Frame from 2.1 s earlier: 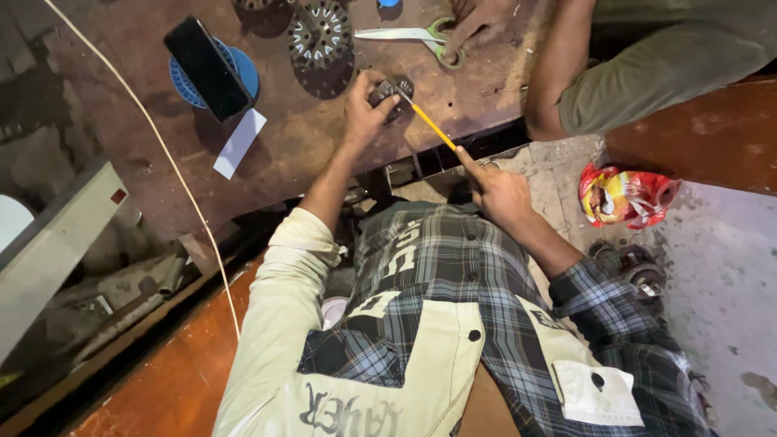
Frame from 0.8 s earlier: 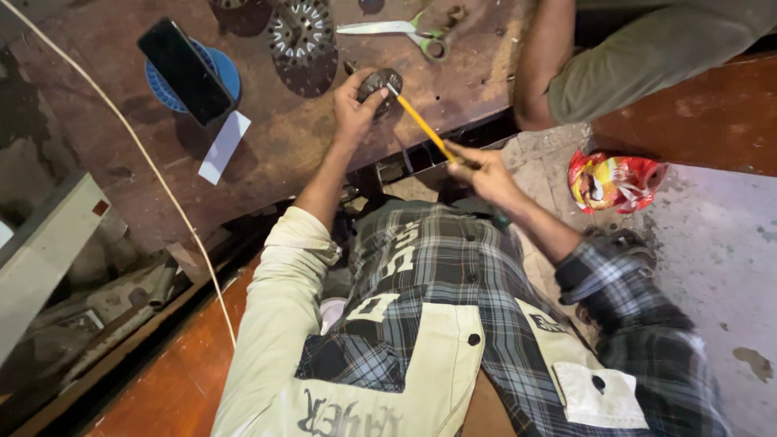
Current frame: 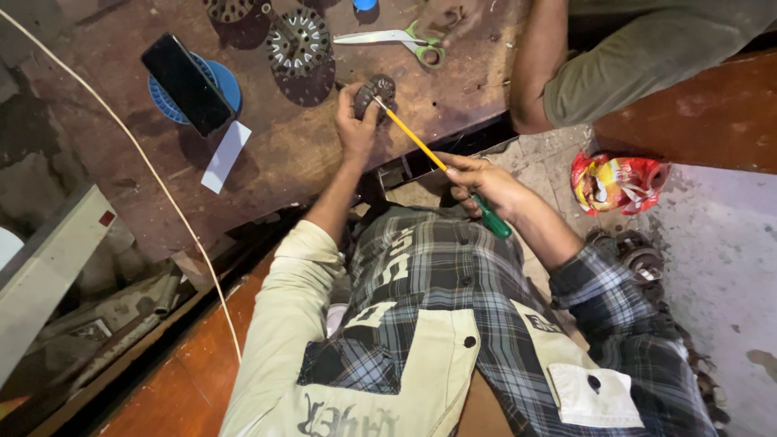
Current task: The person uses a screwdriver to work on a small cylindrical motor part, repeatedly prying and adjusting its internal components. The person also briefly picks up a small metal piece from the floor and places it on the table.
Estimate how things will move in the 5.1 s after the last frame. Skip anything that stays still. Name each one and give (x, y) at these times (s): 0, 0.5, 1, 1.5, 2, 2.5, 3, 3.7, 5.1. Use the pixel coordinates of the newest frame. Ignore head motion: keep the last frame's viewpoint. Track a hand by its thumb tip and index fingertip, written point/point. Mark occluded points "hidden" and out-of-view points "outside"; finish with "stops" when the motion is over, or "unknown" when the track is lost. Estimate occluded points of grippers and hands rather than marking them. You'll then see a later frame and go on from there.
long screwdriver with yellow shaft and green handle: (441, 165) (430, 155) (429, 139) (434, 157) (428, 160) (430, 142) (436, 140) (430, 130) (440, 147)
right hand: (449, 174)/(434, 156) (447, 187)/(435, 147) (449, 178)/(436, 138) (446, 176)/(440, 148) (438, 179)/(432, 153) (454, 172)/(436, 136) (463, 182)/(443, 139) (459, 172)/(438, 128) (446, 159)/(434, 138)

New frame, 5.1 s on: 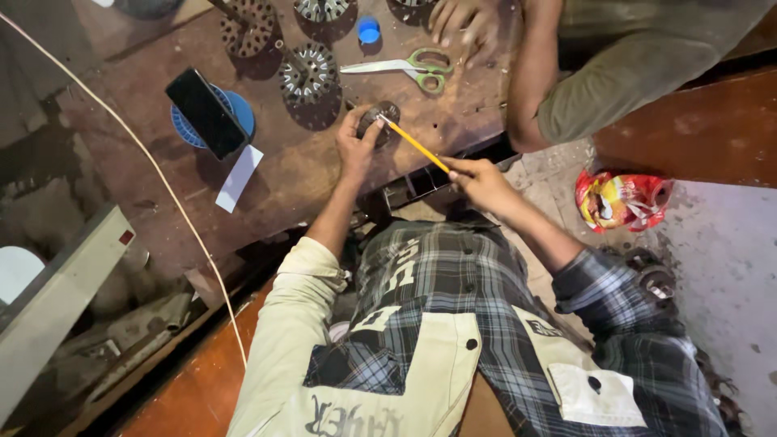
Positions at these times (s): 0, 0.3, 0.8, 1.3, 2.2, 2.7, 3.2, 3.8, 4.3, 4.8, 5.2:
long screwdriver with yellow shaft and green handle: (442, 166) (440, 180) (433, 155) (434, 156) (429, 171) (437, 174) (429, 159) (430, 159) (450, 150) (443, 159) (434, 167)
right hand: (448, 178)/(436, 158) (451, 191)/(436, 171) (458, 195)/(441, 156) (461, 201)/(441, 157) (446, 203)/(435, 170) (444, 191)/(432, 164) (456, 193)/(435, 156) (452, 189)/(437, 157) (472, 182)/(453, 142) (464, 198)/(448, 156) (450, 187)/(434, 166)

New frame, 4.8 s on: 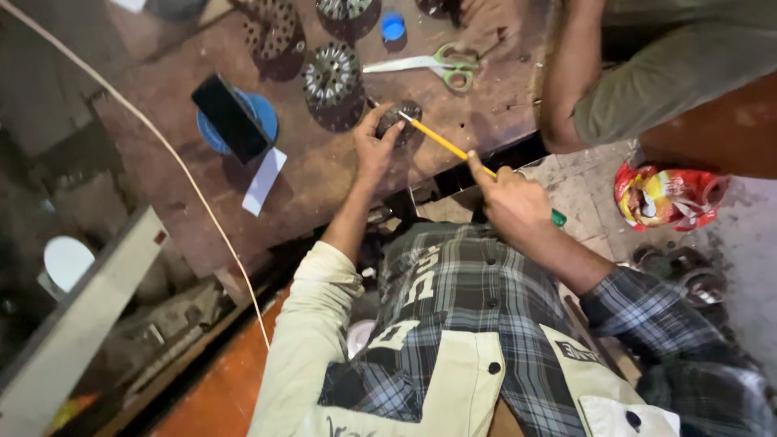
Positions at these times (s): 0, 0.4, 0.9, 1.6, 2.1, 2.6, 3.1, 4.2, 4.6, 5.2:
long screwdriver with yellow shaft and green handle: (471, 160) (461, 168) (460, 166) (459, 163) (461, 165) (460, 181) (457, 161) (454, 171) (456, 180) (453, 169)
right hand: (492, 201)/(476, 157) (477, 189)/(461, 166) (490, 202)/(469, 165) (486, 209)/(470, 165) (485, 195)/(472, 165) (471, 197)/(460, 169) (490, 206)/(467, 161) (471, 199)/(461, 168) (464, 200)/(452, 167) (471, 200)/(457, 161)

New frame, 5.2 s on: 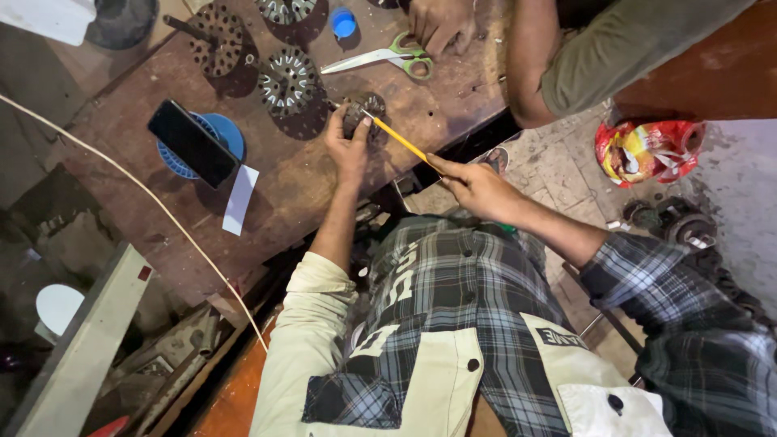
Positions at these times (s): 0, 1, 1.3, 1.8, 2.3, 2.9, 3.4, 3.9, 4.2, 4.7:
long screwdriver with yellow shaft and green handle: (427, 160) (438, 169) (451, 164) (442, 167) (448, 164) (435, 154) (357, 95) (342, 95) (324, 105) (330, 101)
small dark cylindrical motor part with shaft: (363, 115) (365, 114) (362, 120) (365, 118) (365, 117) (366, 116) (351, 126) (348, 128) (332, 136) (330, 136)
left hand: (367, 120)/(352, 106) (368, 117)/(358, 102) (362, 118)/(355, 106) (366, 110)/(355, 106) (368, 111)/(357, 104) (369, 108)/(360, 104) (356, 114)/(351, 108) (349, 114)/(349, 107) (336, 117)/(332, 108) (328, 115)/(329, 108)
right hand: (449, 188)/(429, 151) (447, 176)/(431, 158) (469, 184)/(459, 161) (461, 188)/(452, 166) (460, 186)/(456, 165) (435, 175)/(439, 165) (363, 122)/(368, 106) (362, 118)/(366, 115) (344, 123)/(353, 122) (333, 117)/(348, 117)

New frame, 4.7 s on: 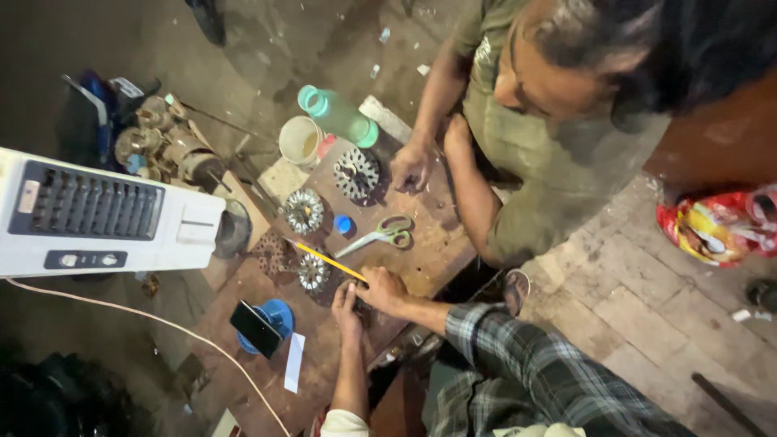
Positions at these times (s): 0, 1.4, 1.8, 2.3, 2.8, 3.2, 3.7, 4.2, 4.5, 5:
long screwdriver with yellow shaft and green handle: (350, 272) (439, 310) (432, 306) (439, 312) (438, 307) (443, 312) (442, 294) (434, 289) (432, 288) (444, 305)
small dark cylindrical motor part with shaft: (356, 296) (386, 283) (380, 278) (381, 272) (383, 271) (382, 270) (385, 269) (382, 267) (380, 265) (378, 282)
left hand: (351, 282)/(353, 274) (378, 281)/(379, 276) (369, 278)/(360, 273) (370, 272)/(360, 269) (375, 270)/(366, 266) (375, 270)/(368, 264) (377, 269)/(377, 265) (370, 267)/(372, 263) (367, 262)/(370, 260) (380, 279)/(370, 273)
right hand: (353, 284)/(367, 279) (460, 329)/(447, 306) (452, 322)/(442, 299) (451, 323)/(438, 304) (451, 321)/(441, 301) (452, 326)/(439, 303) (487, 328)/(450, 295) (478, 316)/(439, 288) (465, 309)/(436, 290) (469, 326)/(449, 306)

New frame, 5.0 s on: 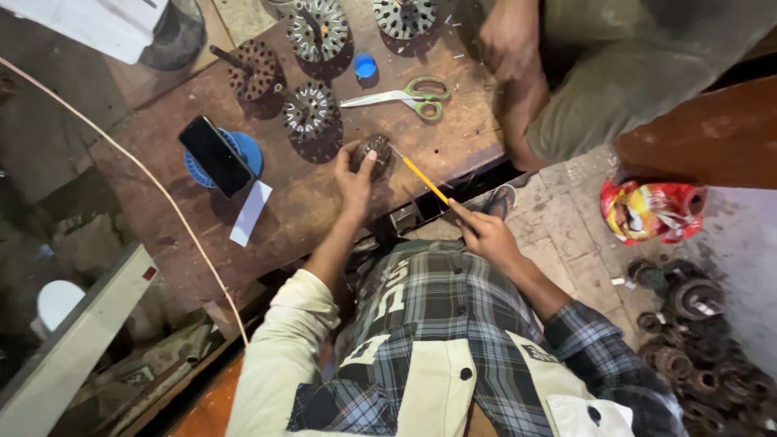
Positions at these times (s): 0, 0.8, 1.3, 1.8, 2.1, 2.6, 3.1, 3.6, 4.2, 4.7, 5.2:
left hand: (375, 153)/(365, 142) (373, 159)/(363, 149) (378, 155)/(371, 142) (376, 158)/(366, 143) (378, 159)/(368, 143) (376, 156)/(365, 145) (378, 157)/(370, 142) (381, 153)/(375, 140) (383, 145)/(375, 132) (381, 149)/(371, 138) (382, 149)/(373, 127)
right hand: (460, 225)/(451, 199) (456, 226)/(438, 197) (461, 202)/(447, 185) (452, 217)/(435, 206) (463, 222)/(452, 205) (456, 220)/(446, 198) (463, 219)/(444, 191) (466, 210)/(445, 179) (457, 200)/(441, 191) (457, 215)/(447, 193) (464, 210)/(446, 181)

